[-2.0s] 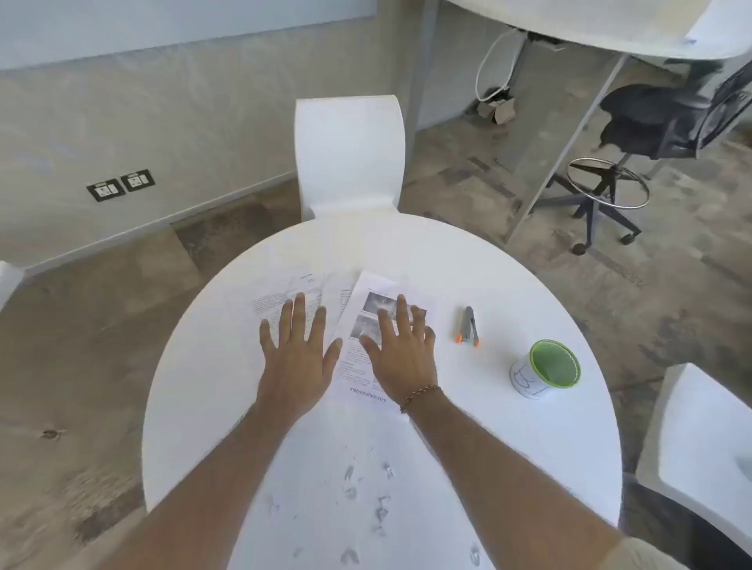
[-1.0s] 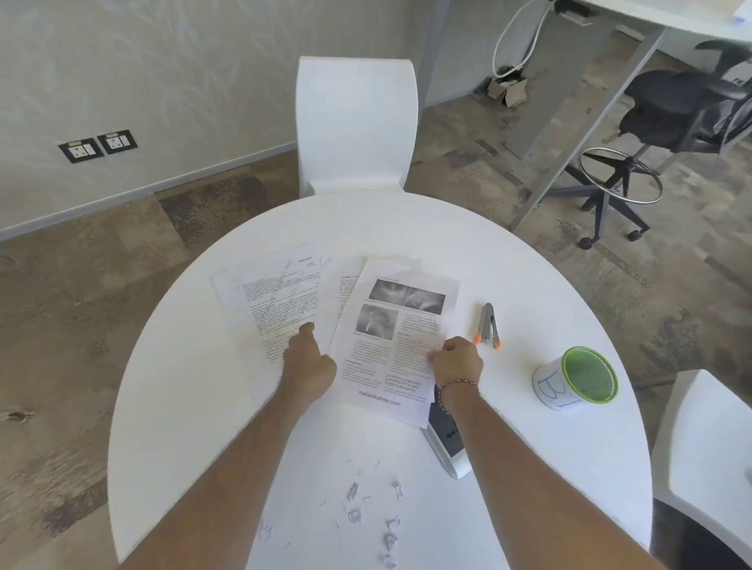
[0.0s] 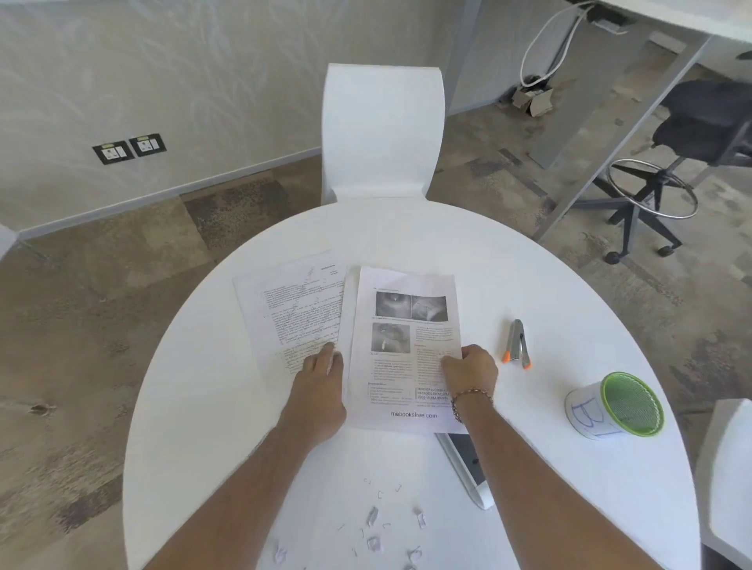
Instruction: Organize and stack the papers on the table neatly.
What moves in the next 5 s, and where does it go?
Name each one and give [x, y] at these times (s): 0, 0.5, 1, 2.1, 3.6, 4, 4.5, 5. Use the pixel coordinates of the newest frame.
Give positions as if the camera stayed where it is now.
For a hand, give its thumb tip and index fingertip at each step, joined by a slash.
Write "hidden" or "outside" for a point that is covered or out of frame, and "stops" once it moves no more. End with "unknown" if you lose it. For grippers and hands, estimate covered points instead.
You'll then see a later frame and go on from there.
stack of printed papers: [407, 350] [392, 342] [398, 310] [311, 354] [340, 343] [342, 324] [344, 363] [343, 359]
left hand: [331, 389]/[335, 347] [329, 391]/[339, 348] [303, 389]/[279, 368] [243, 408]/[252, 364] [281, 436]/[258, 400] [259, 351]/[272, 323] [279, 374]/[278, 338] [280, 369]/[272, 332]
right hand: [451, 360]/[453, 358] [412, 349]/[423, 350] [434, 322]/[432, 310] [346, 355]/[370, 336] [414, 369]/[419, 351] [407, 365]/[408, 334] [381, 385]/[382, 349] [389, 370]/[391, 339]

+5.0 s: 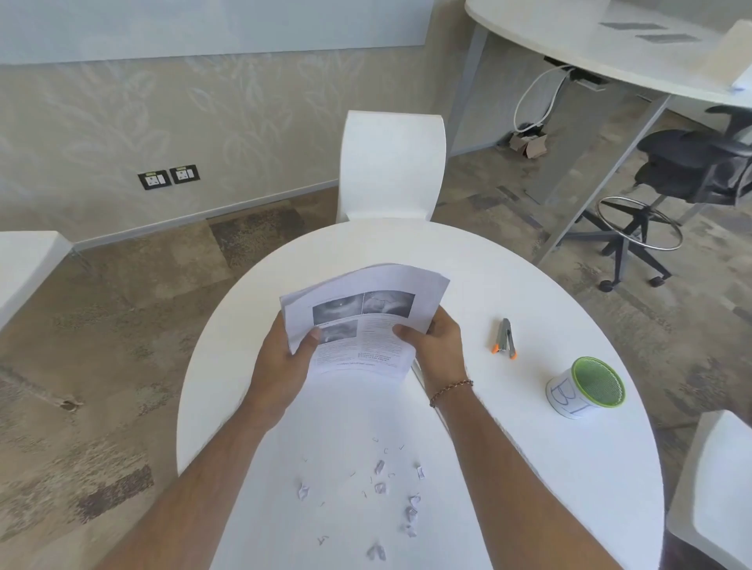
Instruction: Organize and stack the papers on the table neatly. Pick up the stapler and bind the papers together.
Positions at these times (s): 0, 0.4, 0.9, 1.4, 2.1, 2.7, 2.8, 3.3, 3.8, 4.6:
stack of printed papers: [362, 322] [368, 321] [358, 311] [362, 330] [371, 336] [378, 370] [381, 378] [414, 396] [437, 379] [441, 358]
left hand: [316, 325]/[309, 300] [318, 331]/[317, 310] [311, 330]/[315, 323] [291, 373]/[305, 349] [309, 357]/[311, 346] [311, 275]/[315, 294] [313, 271]/[306, 307] [354, 282]/[359, 304] [388, 303]/[405, 311] [402, 282]/[422, 286]
right hand: [397, 333]/[399, 310] [402, 340]/[399, 318] [409, 315]/[403, 309] [391, 305]/[380, 299] [409, 311]/[398, 312] [420, 369]/[411, 355] [422, 378]/[414, 362] [456, 395]/[446, 379] [504, 342]/[480, 350] [492, 368]/[493, 360]

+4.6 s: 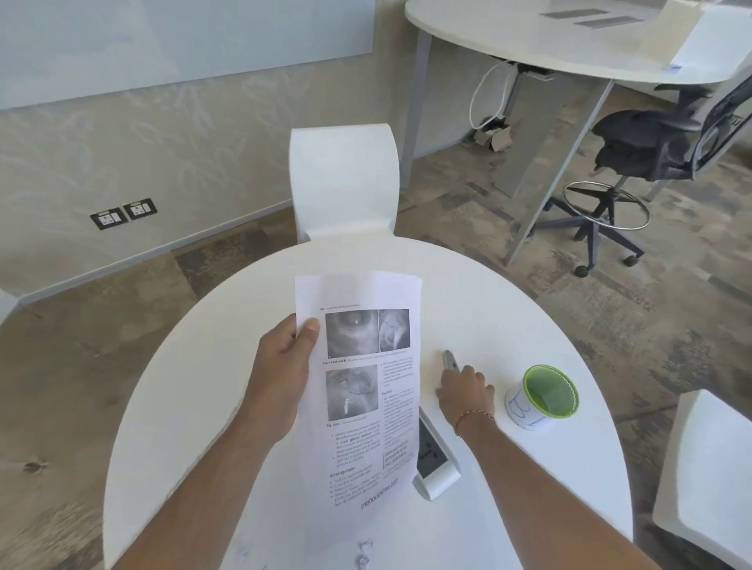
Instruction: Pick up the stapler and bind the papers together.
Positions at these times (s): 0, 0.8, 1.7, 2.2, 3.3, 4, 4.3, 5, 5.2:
stack of printed papers: [361, 400] [337, 429] [374, 488] [372, 460] [386, 455] [392, 468] [390, 467] [386, 455] [375, 430]
grey and orange stapler: [450, 363] [450, 375] [433, 194] [431, 168] [439, 146] [436, 103] [424, 93] [390, 166] [426, 176]
left hand: [312, 322]/[335, 323] [305, 340]/[310, 366] [364, 331]/[356, 372] [359, 302]/[362, 341] [353, 290]/[395, 264] [346, 291]/[388, 239] [338, 290]/[384, 244] [330, 296]/[377, 278] [312, 297]/[349, 283]
right hand: [446, 387]/[448, 377] [437, 394]/[441, 381] [464, 130]/[467, 134] [456, 80]/[446, 116] [460, 46]/[455, 119] outside/[425, 104] outside/[418, 114] outside/[426, 121] [543, 17]/[480, 117]

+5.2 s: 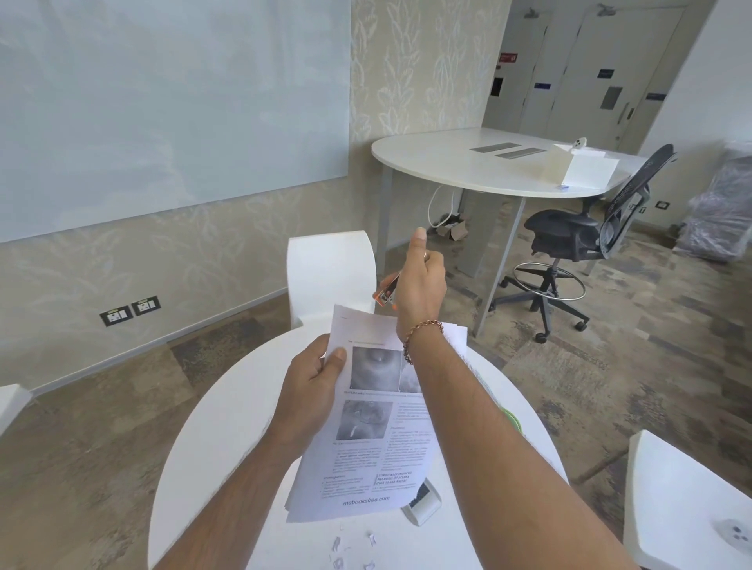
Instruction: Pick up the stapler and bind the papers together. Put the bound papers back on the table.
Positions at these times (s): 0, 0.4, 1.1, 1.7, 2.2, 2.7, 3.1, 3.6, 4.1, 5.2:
stack of printed papers: [374, 416] [349, 396] [365, 367] [373, 370] [374, 375] [366, 372] [360, 329] [304, 343] [300, 362] [318, 394]
grey and orange stapler: [389, 290] [393, 324] [426, 371] [444, 396] [443, 394] [443, 401] stops
left hand: [338, 348]/[356, 340] [323, 343]/[335, 348] [339, 329]/[350, 339] [351, 333]/[355, 343] [350, 333]/[352, 345] [351, 343]/[359, 336] [363, 349]/[357, 316] [324, 390]/[336, 334] [292, 457]/[302, 369] [282, 414]/[286, 400]
right hand: [427, 232]/[410, 263] [408, 288]/[400, 303] [425, 393]/[423, 387] [437, 415]/[438, 408] [435, 410]/[439, 391] [383, 335]/[385, 328] [370, 330]/[357, 341] [363, 322]/[344, 328] [356, 319]/[344, 334] [346, 396]/[347, 384]

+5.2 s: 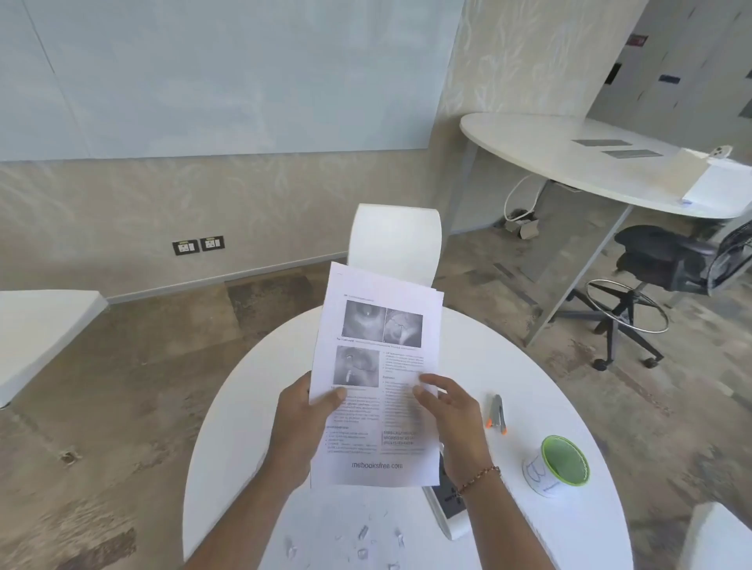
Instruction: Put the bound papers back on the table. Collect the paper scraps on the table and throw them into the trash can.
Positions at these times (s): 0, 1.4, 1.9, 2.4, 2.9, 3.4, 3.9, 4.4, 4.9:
stack of printed papers: [378, 378] [328, 366] [326, 373] stops
small paper scraps: [374, 547] [374, 547] [374, 547] [374, 547] [374, 547] [373, 567] [374, 568] [388, 564] [371, 534]
left hand: [343, 394]/[350, 379] [301, 393]/[301, 386] [305, 387]/[306, 380] [311, 419]/[313, 412] [328, 457]/[334, 446] [298, 455]/[306, 443] [301, 488]/[308, 475] [289, 530]/[294, 515] outside/[301, 552]
right hand: [414, 391]/[416, 378] [361, 397]/[355, 391] [363, 392]/[360, 386] [374, 406]/[377, 396] [370, 473]/[364, 463] outside outside/[280, 554] outside/[320, 516] [371, 560]/[375, 539]

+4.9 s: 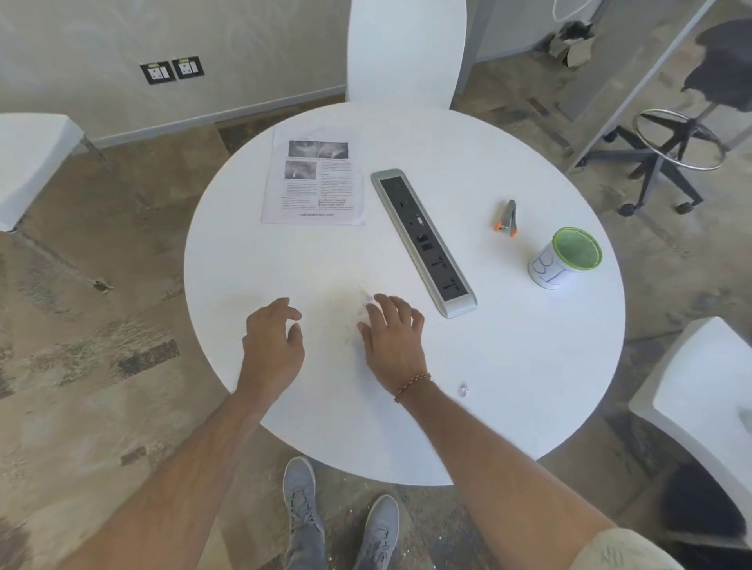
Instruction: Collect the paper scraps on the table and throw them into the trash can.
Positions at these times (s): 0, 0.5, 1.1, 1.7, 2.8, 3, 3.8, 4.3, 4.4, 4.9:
small paper scraps: [368, 308] [379, 327] [373, 319] [380, 324] [373, 315] [381, 311] [374, 317] [368, 325] [369, 319] [361, 326]
left hand: [291, 329]/[299, 316] [348, 370]/[309, 340] [440, 423]/[448, 384] [445, 415]/[449, 378] [368, 330]/[323, 310] [383, 332]/[362, 302] [381, 329]/[372, 291] [330, 315]/[332, 282] [325, 314]/[332, 278] [319, 317]/[326, 282]
right hand: [367, 325]/[372, 312] [385, 372]/[407, 346] [393, 336]/[406, 309] [412, 341]/[431, 317] [385, 331]/[412, 305] [383, 320]/[401, 293] [391, 328]/[391, 290] [351, 345]/[380, 300] [348, 327]/[378, 290] [356, 334]/[364, 312]

